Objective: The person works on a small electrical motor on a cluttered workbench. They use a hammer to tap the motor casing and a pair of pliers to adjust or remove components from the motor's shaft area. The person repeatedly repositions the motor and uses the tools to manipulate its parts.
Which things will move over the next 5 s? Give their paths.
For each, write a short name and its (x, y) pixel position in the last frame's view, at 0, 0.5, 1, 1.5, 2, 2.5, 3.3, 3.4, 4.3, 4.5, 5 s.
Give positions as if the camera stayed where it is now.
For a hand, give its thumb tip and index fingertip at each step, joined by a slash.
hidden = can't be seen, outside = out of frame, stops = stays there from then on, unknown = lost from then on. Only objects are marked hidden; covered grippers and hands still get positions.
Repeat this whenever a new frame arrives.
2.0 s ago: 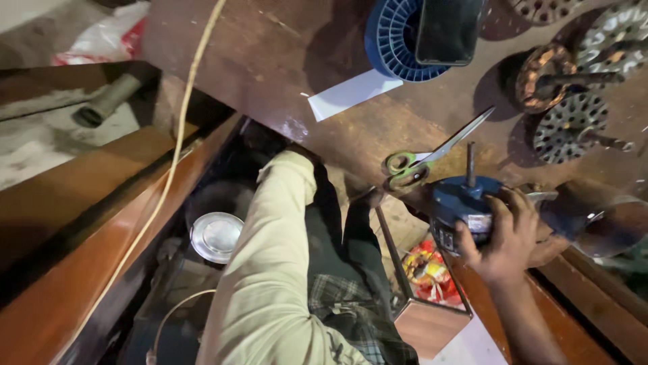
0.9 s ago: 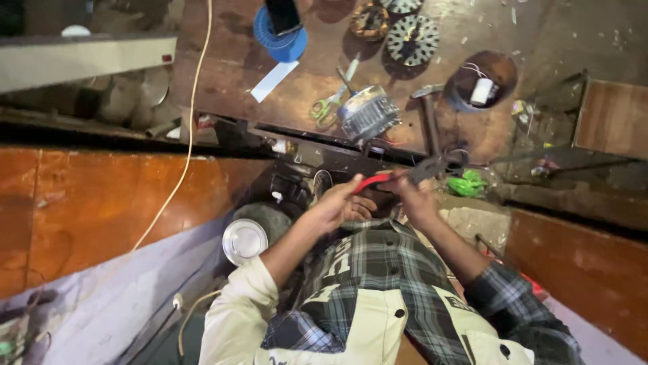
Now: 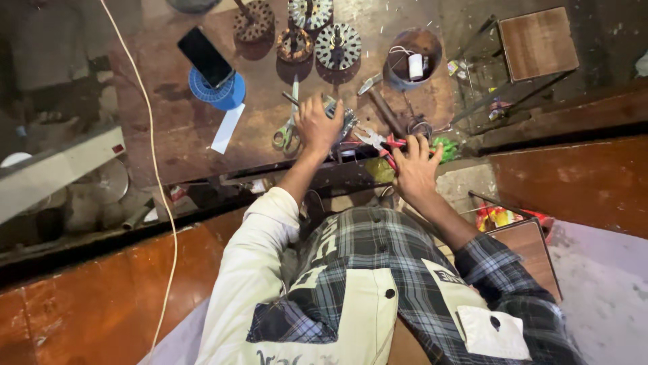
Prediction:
red-handled pliers: (383, 145) (379, 143) (377, 154) (378, 145) (377, 152) (376, 150) (377, 153) (375, 157) (377, 145) stops
right hand: (396, 172)/(393, 144) (395, 165)/(391, 147) (389, 178)/(378, 164) (393, 169)/(389, 147) (395, 175)/(384, 158) (391, 176)/(382, 155) (389, 176)/(377, 166) (388, 178)/(373, 167) (393, 171)/(385, 152) (399, 180)/(382, 172) (395, 174)/(390, 150)

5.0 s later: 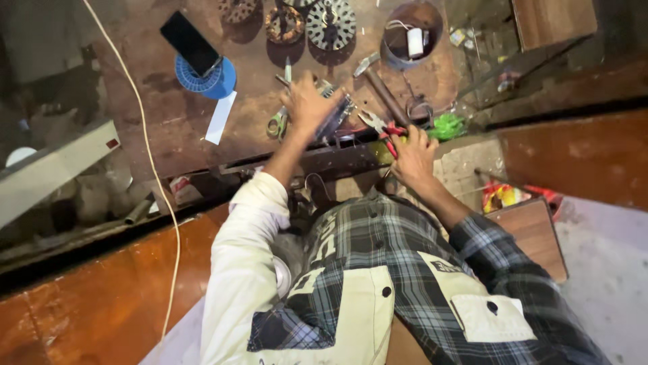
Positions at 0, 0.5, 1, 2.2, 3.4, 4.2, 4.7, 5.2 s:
right hand: (398, 160)/(393, 135) (393, 154)/(388, 135) (394, 157)/(389, 137) (394, 155)/(390, 131) (393, 151)/(389, 129) (390, 165)/(375, 152) (392, 159)/(386, 135) (397, 158)/(392, 144)

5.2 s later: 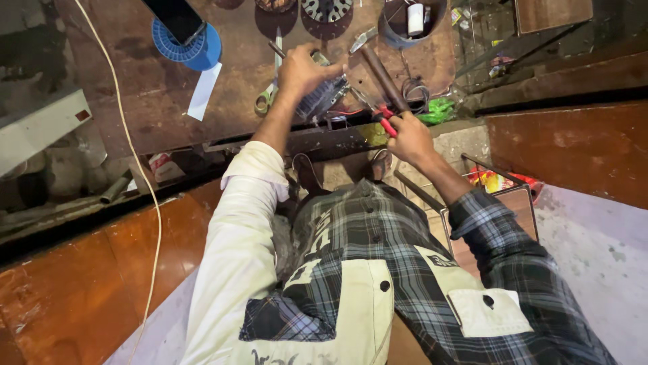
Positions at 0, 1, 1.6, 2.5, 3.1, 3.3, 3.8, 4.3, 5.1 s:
red-handled pliers: (379, 114) (353, 141) (357, 144) (354, 145) (355, 149) (354, 142) (355, 142) (353, 149) (357, 132)
left hand: (344, 68)/(314, 46) (314, 85)/(290, 73) (316, 84)/(293, 73) (314, 86)/(291, 74) (317, 87)/(292, 72) (316, 89)/(293, 76) (315, 87)/(291, 75) (315, 87)/(294, 79) (318, 77)/(305, 80)
right hand: (395, 138)/(389, 123) (369, 171)/(360, 144) (373, 168)/(359, 158) (368, 168)/(360, 151) (369, 173)/(356, 163) (368, 171)/(361, 146) (371, 167)/(361, 149) (371, 172)/(358, 167) (374, 163)/(370, 135)

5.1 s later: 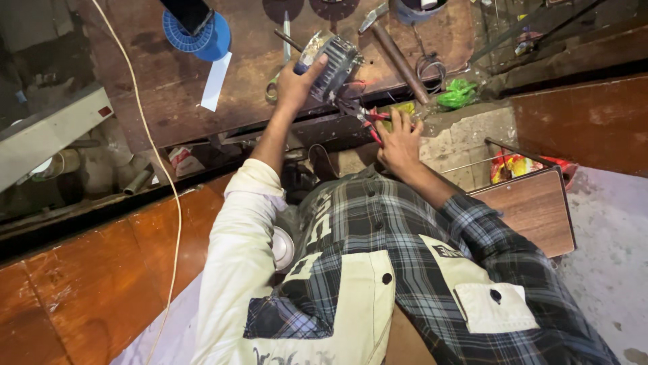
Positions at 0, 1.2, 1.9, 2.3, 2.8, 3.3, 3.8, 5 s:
red-handled pliers: (366, 118) (368, 105) (362, 104) (362, 115) (364, 107) (362, 110) (360, 107) (355, 118)
left hand: (323, 61)/(310, 66) (309, 58)/(312, 72) stops
right hand: (383, 149)/(379, 121) (392, 127)/(383, 109) (390, 121)/(384, 105) (378, 141)/(369, 130) (387, 133)/(385, 114) (389, 138)/(373, 125) (384, 138)/(381, 116) (382, 151)/(375, 119)

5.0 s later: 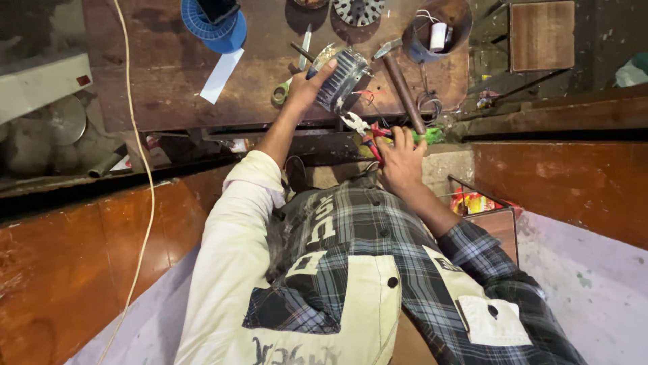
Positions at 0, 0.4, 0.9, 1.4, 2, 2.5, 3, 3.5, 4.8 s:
blue and grey electric motor: (338, 78) (342, 75) (343, 78) (329, 74) (315, 87) (319, 94) (324, 91) (322, 91) (332, 83)
red-handled pliers: (368, 133) (372, 136) (374, 141) (396, 138) (357, 109) (368, 89) stops
left hand: (330, 63)/(331, 75) (335, 64)/(334, 77) (336, 66)/(330, 71) (340, 79)/(308, 38) (326, 106)/(331, 61) (330, 105)/(329, 52) (340, 73)/(325, 53) (335, 85)/(325, 59) (344, 65)/(318, 45)
right hand: (378, 167)/(377, 136) (381, 164)/(378, 145) (390, 169)/(370, 161) (394, 165)/(390, 151) (359, 134)/(364, 117) (341, 121)/(348, 100) (353, 126)/(356, 114) (358, 118)/(356, 136) (404, 104)/(414, 96)

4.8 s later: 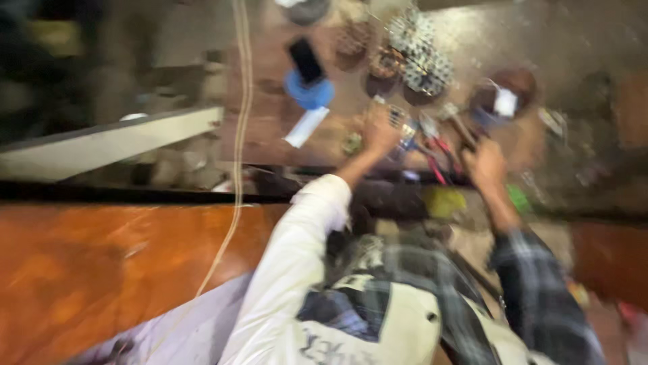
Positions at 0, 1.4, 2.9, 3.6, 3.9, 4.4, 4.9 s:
blue and grey electric motor: (395, 130) (420, 140) (422, 138) (427, 124) (431, 120) (412, 134) (407, 137)
hammer with brown handle: (461, 128) (446, 202) (461, 196) (453, 180) (427, 185) (489, 187) (479, 148)
left hand: (406, 114)/(385, 99) (428, 119)/(425, 103) (423, 128)/(430, 107) (426, 111)/(427, 92) (430, 105)/(430, 87) (417, 125)/(418, 107) (415, 135)/(419, 109)
right hand: (465, 151)/(476, 145) (427, 219)/(435, 206) (441, 211)/(454, 199) (431, 196)/(446, 185) (409, 201)/(420, 187) (469, 203)/(491, 190) (448, 170)/(454, 160)

